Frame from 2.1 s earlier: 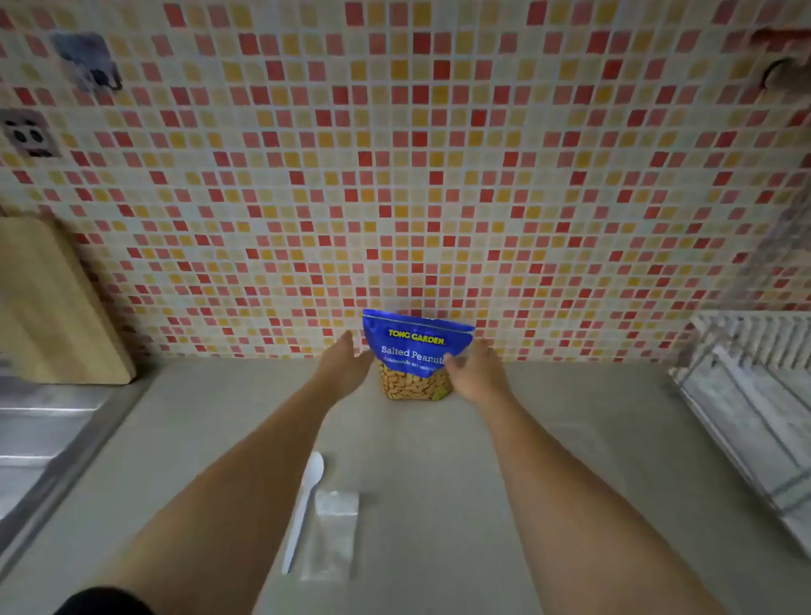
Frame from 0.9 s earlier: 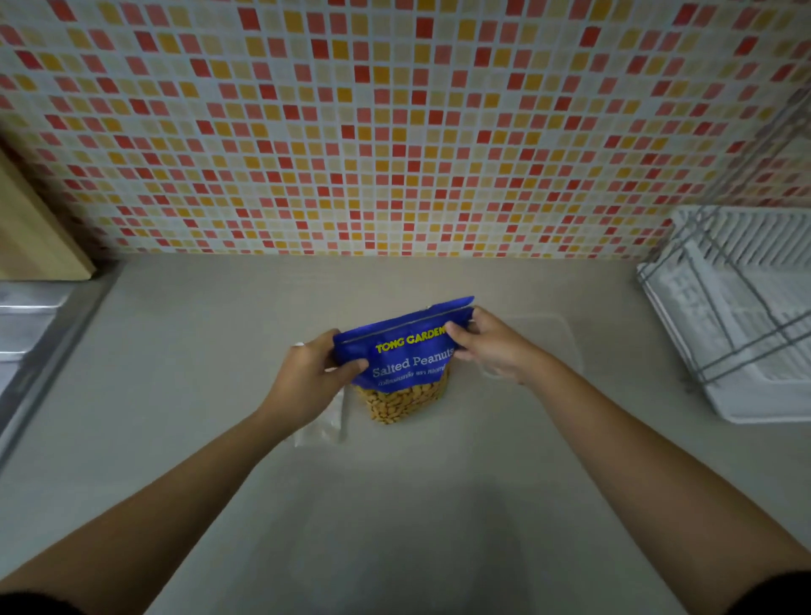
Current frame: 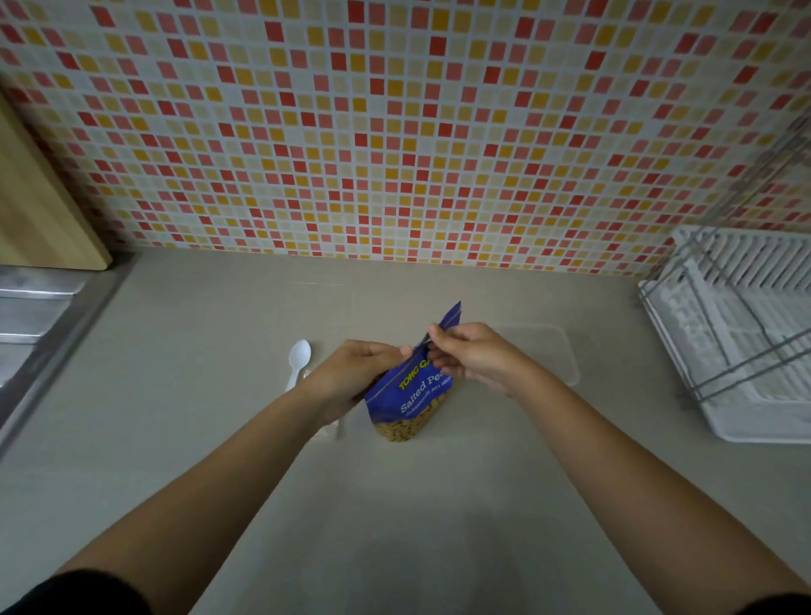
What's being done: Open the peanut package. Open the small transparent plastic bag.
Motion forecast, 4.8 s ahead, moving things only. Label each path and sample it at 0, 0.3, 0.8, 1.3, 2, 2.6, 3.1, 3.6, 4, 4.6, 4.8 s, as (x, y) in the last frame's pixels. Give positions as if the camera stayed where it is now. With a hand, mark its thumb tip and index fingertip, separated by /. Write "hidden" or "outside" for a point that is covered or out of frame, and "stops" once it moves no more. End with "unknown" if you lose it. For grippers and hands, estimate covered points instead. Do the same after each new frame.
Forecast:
blue salted peanut pouch: (412, 384) (413, 385) (402, 392) (411, 380) (407, 355) (409, 347) stops
small transparent zip bag: (327, 426) (327, 426) (327, 426) (327, 426) (327, 426) (327, 426) (327, 426) (325, 410) (325, 411) (352, 442) (378, 451)
left hand: (411, 349)/(420, 363) (424, 342)/(423, 355) (387, 332)/(385, 338) (407, 297)/(402, 296) (364, 359)/(371, 359) (345, 380)/(348, 369) (323, 423)/(325, 431) (319, 422)/(319, 425) (314, 424)/(322, 431) (360, 437)/(354, 436) (384, 455)/(375, 449)
right hand: (427, 328)/(426, 348) (425, 334)/(423, 347) (429, 349)/(437, 368) (436, 395)/(452, 421) (405, 418)/(436, 352) (402, 423)/(447, 372) (398, 468)/(425, 427) (399, 471)/(426, 421) (397, 471)/(425, 423) (392, 432)/(395, 425) (389, 423)/(392, 422)

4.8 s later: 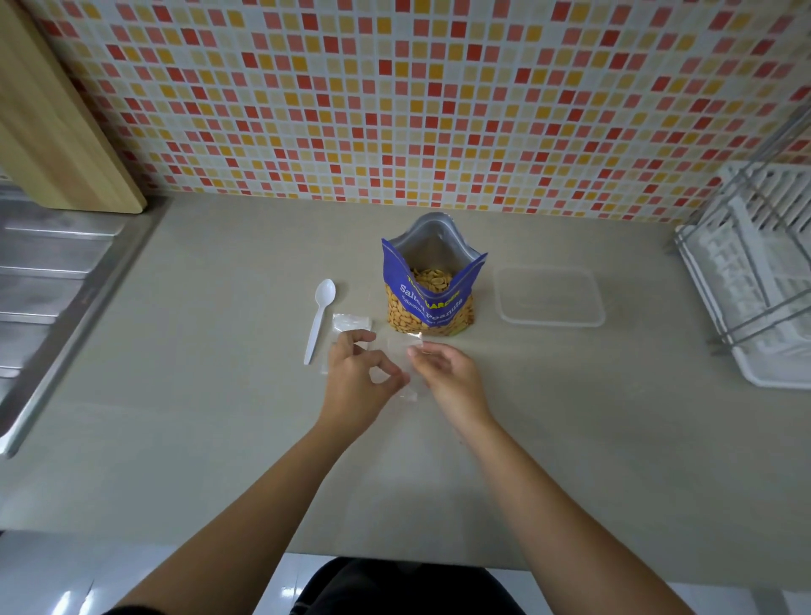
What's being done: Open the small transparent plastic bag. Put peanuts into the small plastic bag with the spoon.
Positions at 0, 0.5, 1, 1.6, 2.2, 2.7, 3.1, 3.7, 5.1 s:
small transparent zip bag: (400, 365) (433, 368) (463, 385) (484, 422) (466, 416) (460, 394) (439, 404) (415, 359) (497, 218)
left hand: (406, 379)/(398, 373) (395, 342)/(402, 326) (413, 358)/(424, 319) (406, 364)/(430, 339) (401, 350)/(406, 352) (398, 340)/(403, 343) (399, 337)/(402, 343) (404, 334)/(411, 337) (422, 237)/(411, 242)
right hand: (411, 349)/(415, 349) (430, 354)/(442, 344) (443, 357)/(453, 332) (467, 348)/(467, 327) (459, 351)/(459, 357) (477, 335)/(474, 341) (412, 392)/(431, 311) (406, 364)/(419, 323) (455, 265)/(475, 238)

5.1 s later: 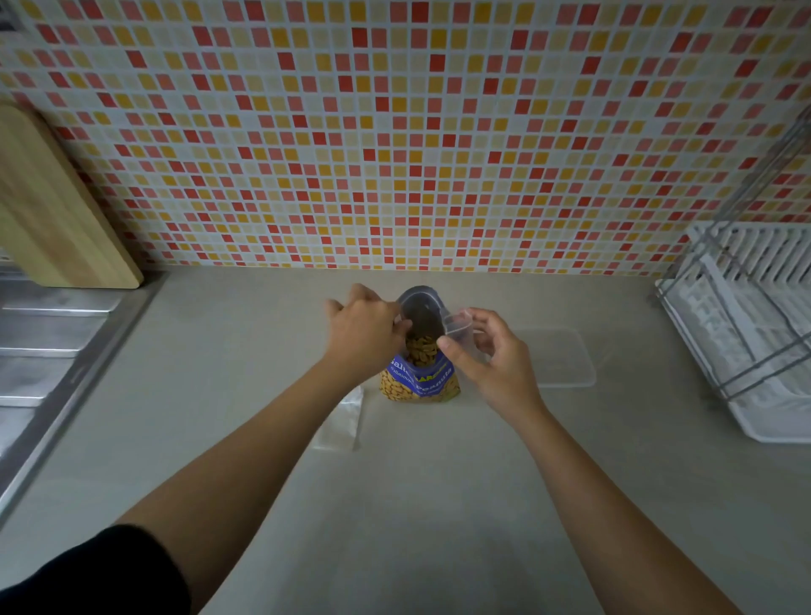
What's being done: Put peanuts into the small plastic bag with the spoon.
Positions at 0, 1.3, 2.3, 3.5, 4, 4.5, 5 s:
white plastic spoon: hidden (377, 279) (412, 335) (382, 308) (395, 262) (380, 266) (381, 318)
small transparent zip bag: (461, 336) (458, 330) (470, 324) (481, 334) (452, 325) (456, 334) (517, 328)
left hand: (407, 313)/(397, 316) (336, 237)/(339, 245) (408, 305)/(398, 315) (344, 271)/(346, 283) (369, 201)/(373, 220) (376, 221)/(370, 236) (474, 338)/(472, 311)
right hand: (439, 341)/(457, 314) (431, 335)/(456, 298) (446, 325)/(464, 304) (451, 332)/(475, 301) (420, 320)/(448, 287) (437, 310)/(473, 301) (502, 295)/(532, 300)

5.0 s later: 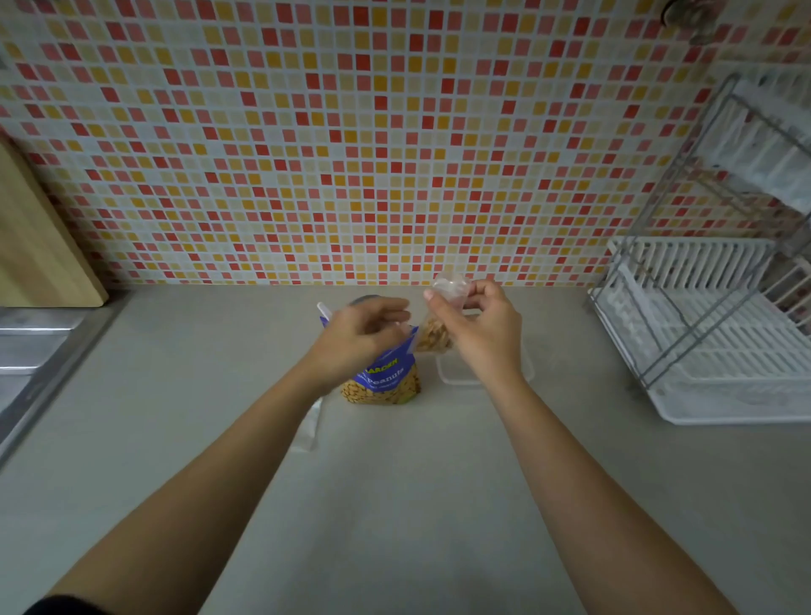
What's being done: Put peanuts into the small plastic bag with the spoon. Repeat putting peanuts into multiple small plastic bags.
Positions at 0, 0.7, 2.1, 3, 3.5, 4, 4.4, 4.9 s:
small transparent zip bag: (441, 317) (528, 434) (523, 440) stops
small transparent zip bag: (307, 426) (307, 426) (307, 426) (288, 421) (289, 423) (284, 424) (307, 419) (345, 413)
left hand: (408, 329)/(408, 307) (526, 443)/(517, 445) (294, 429)/(278, 441) (267, 428)/(261, 438) (275, 427)/(260, 441) (276, 415)/(270, 426) (285, 414)/(288, 410) (321, 404)/(316, 383)
right hand: (427, 290)/(456, 295) (535, 412)/(536, 417) (349, 493)/(373, 461) (349, 490)/(374, 456) (338, 485)/(363, 453) (332, 473)/(359, 448) (329, 421)/(342, 407) (370, 405)/(374, 385)

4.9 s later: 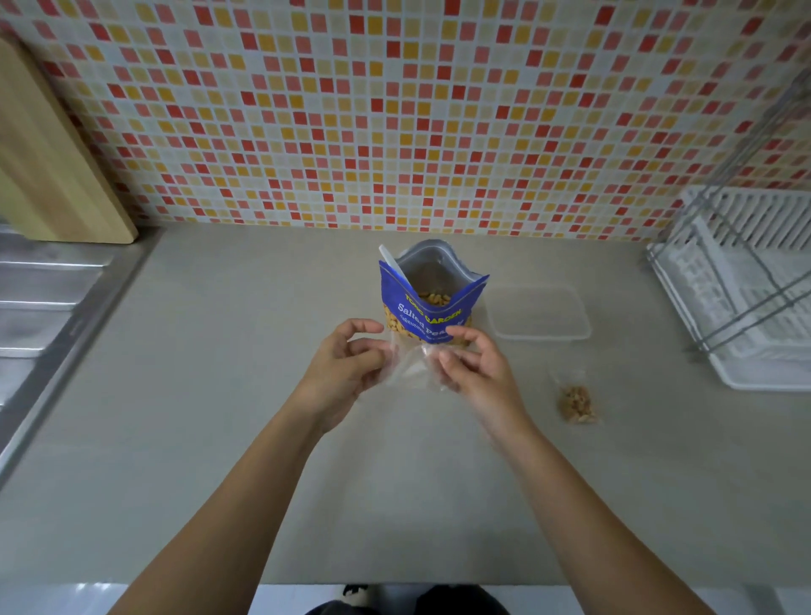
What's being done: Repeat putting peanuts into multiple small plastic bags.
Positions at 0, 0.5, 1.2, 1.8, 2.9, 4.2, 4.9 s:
white plastic spoon: (394, 265) (394, 265) (394, 265) (394, 265) hidden (396, 208) (421, 251)
small transparent zip bag: (414, 363) (439, 338) (445, 298) (456, 283) (479, 293) (471, 268) (496, 273)
left hand: (388, 353)/(384, 331) (405, 329)/(425, 298) (402, 292)/(412, 296) (427, 278)/(441, 281) (408, 258)/(408, 269) (360, 169)/(365, 171) (414, 207)/(410, 217)
right hand: (438, 355)/(445, 335) (473, 324)/(487, 301) (479, 297)/(483, 274) (428, 305)/(447, 245) (447, 305)/(467, 267) (439, 273)/(468, 238) (462, 264)/(490, 246)

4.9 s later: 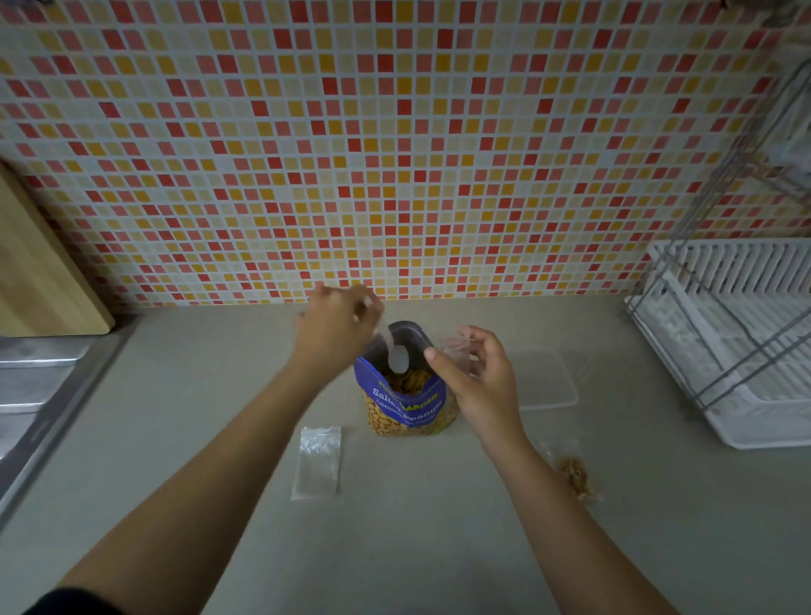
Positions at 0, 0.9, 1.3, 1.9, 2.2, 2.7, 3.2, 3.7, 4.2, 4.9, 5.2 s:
white plastic spoon: (388, 337) (392, 350) (372, 343) (367, 295) (389, 273) (379, 362) (367, 354) stops
small transparent zip bag: (464, 356) (472, 366) (473, 353) (434, 351) (426, 348) (469, 362) (501, 374) (534, 460) (530, 480) stops
left hand: (376, 296)/(374, 304) (367, 325)/(377, 334) (336, 318)/(341, 324) (338, 248)/(348, 262) (379, 211)/(378, 229) (377, 336)/(360, 315) (501, 404)/(507, 398) (537, 478)/(518, 469) (512, 480)/(482, 458) (313, 467)/(293, 472) (322, 470)/(314, 487)
right hand: (427, 352)/(455, 331) (439, 364)/(466, 338) (438, 357)/(465, 326) (399, 353)/(428, 320) (392, 347)/(424, 323) (434, 336)/(479, 326) (509, 343)/(513, 339) (538, 434)/(537, 432) (549, 433)/(551, 424) (396, 524)/(415, 485) (378, 485)/(381, 472)

